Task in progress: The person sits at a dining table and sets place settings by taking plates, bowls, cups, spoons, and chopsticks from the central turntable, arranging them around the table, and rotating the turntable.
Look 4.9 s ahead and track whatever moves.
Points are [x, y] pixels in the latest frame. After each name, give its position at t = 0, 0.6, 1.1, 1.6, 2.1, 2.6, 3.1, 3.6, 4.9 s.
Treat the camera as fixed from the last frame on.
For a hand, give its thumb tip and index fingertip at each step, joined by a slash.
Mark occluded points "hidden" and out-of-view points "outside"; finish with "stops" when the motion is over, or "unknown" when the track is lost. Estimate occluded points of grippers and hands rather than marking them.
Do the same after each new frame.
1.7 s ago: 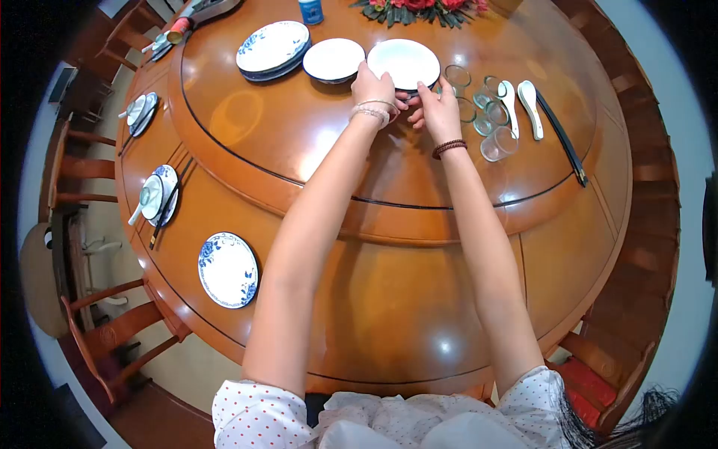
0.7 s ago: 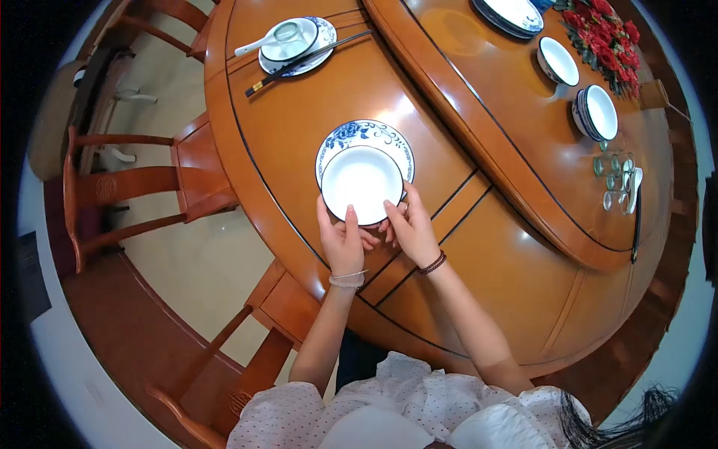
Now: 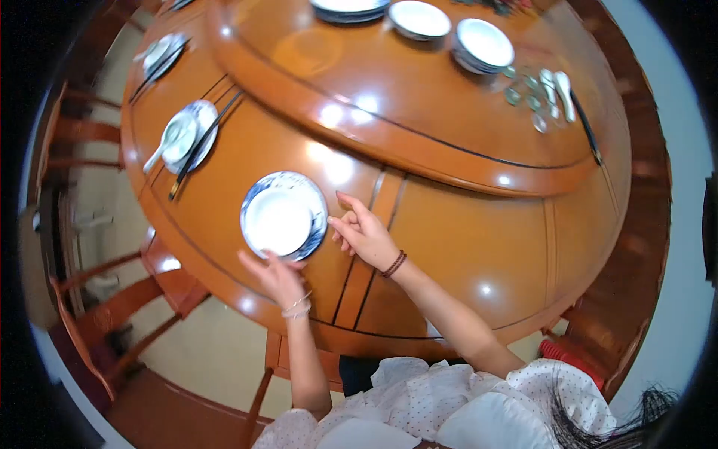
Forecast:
clear glass cup: [544, 120] [544, 120] [545, 120] [529, 208] [329, 274] [274, 219] stops
white ceramic spoon: [550, 90] [550, 90] [556, 90] [575, 172] [411, 270] [317, 277] [304, 270] [249, 250] [259, 237]
round wooden turntable: [415, 62] [415, 62] [415, 62] [415, 62] [415, 62] [415, 62] [415, 62] [415, 62] [421, 41]
left hand: [268, 250]/[245, 248] [558, 152]/[552, 121] [558, 133]/[548, 106] [538, 203]/[537, 201] [334, 309]/[326, 262] [288, 231]/[255, 211] [290, 234]/[255, 204] [257, 266]/[268, 277] [346, 86]/[331, 79]
right hand: [334, 222]/[339, 199] [562, 176]/[557, 183] [555, 106]/[563, 112] [564, 193]/[562, 197] [423, 304]/[419, 306] [331, 311]/[332, 313] [313, 308]/[314, 308] [256, 291]/[250, 285] [426, 151]/[443, 131]

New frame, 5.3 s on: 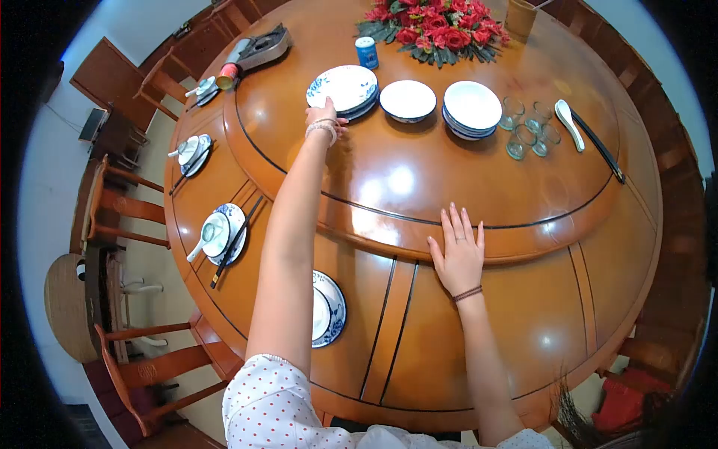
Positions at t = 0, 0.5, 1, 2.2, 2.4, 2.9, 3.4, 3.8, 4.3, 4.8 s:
blue floral plate: [341, 88] [354, 93] [357, 95] [450, 345] stops
white bowl with blue rim: [407, 100] [407, 100] [407, 100] [407, 100] [407, 100] [407, 100] [435, 104] [452, 187] [455, 357] [453, 354]
round wooden turntable: [424, 112] [425, 121] hidden [432, 147] stops
left hand: [327, 96]/[322, 109] [340, 111]/[338, 111] [341, 112]/[332, 103] [426, 369]/[404, 347] [425, 371]/[406, 349] [411, 358]/[389, 327] [429, 109]/[425, 119] [439, 199]/[440, 197] [435, 366]/[428, 346] [429, 362]/[412, 334]
right hand: [434, 239]/[447, 212] [462, 238]/[472, 214] unknown

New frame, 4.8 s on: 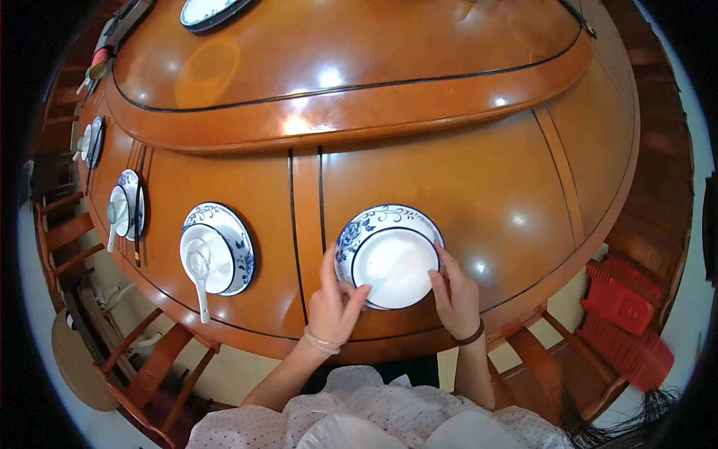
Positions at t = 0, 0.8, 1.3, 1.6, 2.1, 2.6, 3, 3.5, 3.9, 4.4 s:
greenish glass cup: hidden outside [522, 40] [485, 211] [390, 286] [392, 277] stops
left hand: [363, 284]/[333, 250] outside [541, 46]/[501, 12] [491, 237]/[466, 201] [403, 289]/[371, 268] [390, 292]/[367, 262] [403, 296]/[361, 263] [538, 163]/[527, 117] outside outside
right hand: [434, 272]/[441, 243] [571, 124]/[574, 100] [555, 90]/[547, 59] [516, 210]/[494, 164] [412, 298]/[380, 276] [406, 294]/[381, 269] [410, 295]/[386, 268] [582, 84]/[586, 66] [581, 13]/[585, 6] [573, 15]/[575, 8]

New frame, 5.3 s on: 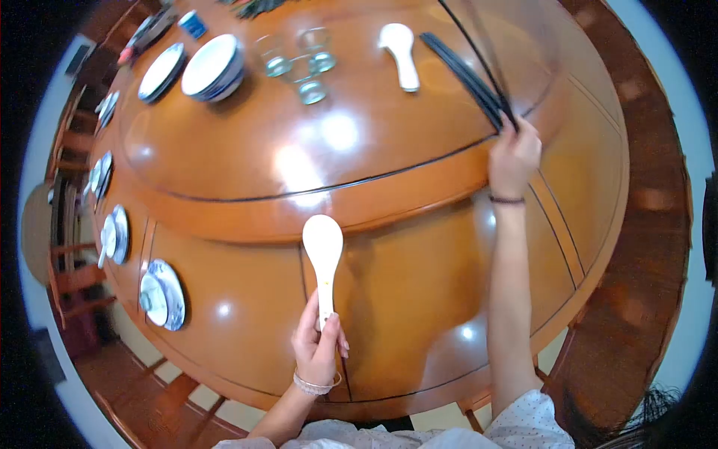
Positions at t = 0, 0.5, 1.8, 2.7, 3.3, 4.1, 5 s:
white ceramic spoon: [324, 260] [107, 314] [143, 302] [150, 302] [146, 310] stops
pair of black chopsticks: [485, 65] [220, 299] [186, 303] [184, 302] [177, 302] stops
blue floral plate: [160, 71] [160, 71] [160, 71] [160, 71] [160, 71] [181, 80] [168, 197]
round wooden turntable: [320, 84] [320, 84] [320, 84] [320, 84] [287, 84] [294, 83] [304, 93]
left hand: [330, 315]/[319, 285] [124, 346]/[119, 333] [141, 327]/[138, 315] [151, 328]/[144, 312] [100, 208]/[98, 187] [161, 99]/[163, 105] [141, 233]/[140, 211]
right hand: [502, 123]/[511, 119] [252, 347]/[246, 339] [182, 331]/[187, 331] [183, 337]/[188, 335] [186, 214]/[186, 184] [234, 213]/[225, 183] [239, 232]/[241, 205]

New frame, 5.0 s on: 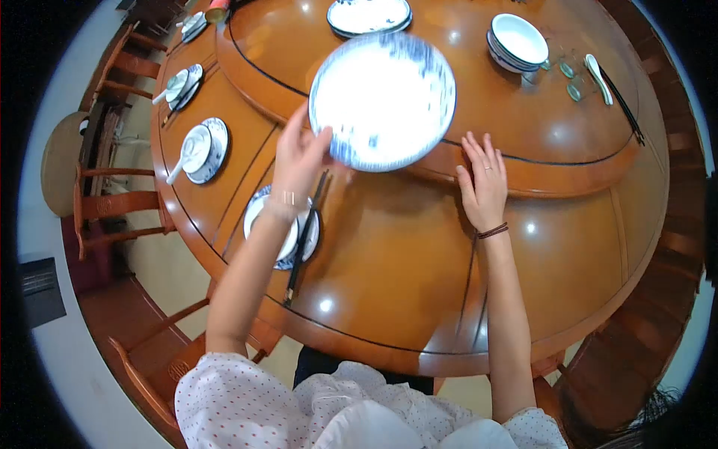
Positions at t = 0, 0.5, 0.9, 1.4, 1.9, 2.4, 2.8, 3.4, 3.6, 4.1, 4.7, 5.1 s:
blue floral plate: [381, 101] [442, 287] [446, 281] stops
white bowl with blue rim: [519, 39] [519, 39] [519, 39] [519, 39] [519, 39] [504, 37] [502, 36] [503, 33] [479, 193] [451, 287] [445, 283] [429, 281]
greenish glass cup: [580, 88] [580, 88] [580, 88] [580, 88] [580, 88] [580, 88] [576, 83] [595, 122] [583, 208] [500, 299] [451, 292] [440, 293]
round wooden turntable: [438, 62] [452, 57] stops
left hand: [333, 127]/[322, 104] [413, 307]/[394, 287] [422, 306]/[403, 287] [399, 299]/[382, 280] [499, 127]/[479, 100] [495, 41]/[487, 43] [492, 44]/[488, 47] [504, 51]/[484, 36] [486, 223]/[451, 196] [446, 321]/[422, 306] [445, 317]/[422, 304] [436, 331]/[413, 321]
right hand: [465, 169]/[472, 143] [479, 291]/[481, 268] [482, 289]/[484, 268] [491, 286]/[492, 270] [549, 219]/[552, 202] [586, 140]/[586, 129] [568, 93]/[584, 84] [589, 130]/[593, 120] [581, 223]/[586, 201] [507, 326]/[515, 291] [468, 310]/[461, 293] [484, 319]/[484, 285]

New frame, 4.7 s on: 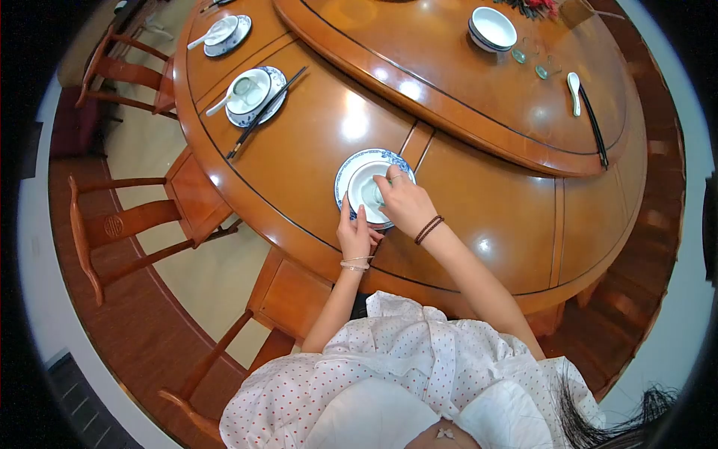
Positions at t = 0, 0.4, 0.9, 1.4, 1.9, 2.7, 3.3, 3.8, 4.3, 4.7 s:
white ceramic spoon: [574, 91] [574, 91] [574, 91] [575, 91] [555, 85] [520, 75] [518, 68] [461, 149] [432, 173] [432, 172]
pair of black chopsticks: hidden hidden hidden hidden hidden [544, 108] [551, 141] [500, 182] [471, 188] [457, 184]
round wooden turntable: [466, 56] [466, 56] [466, 56] [486, 61] [489, 65] [471, 52] stops
left hand: [362, 208]/[347, 194] [350, 211]/[333, 198] [549, 157]/[555, 145] [585, 113]/[569, 102] [562, 99]/[552, 97] [524, 84]/[515, 83] [518, 81]/[514, 80] [464, 182]/[457, 177] [424, 194]/[415, 191] [423, 193]/[412, 191]
right hand: [385, 205]/[383, 180] [397, 212]/[403, 173] [578, 148]/[591, 147] [580, 138]/[598, 137] [572, 138]/[584, 136] [548, 131]/[548, 133] [544, 170]/[542, 164] [515, 214]/[505, 216] [479, 223]/[468, 218] [453, 215]/[445, 212]

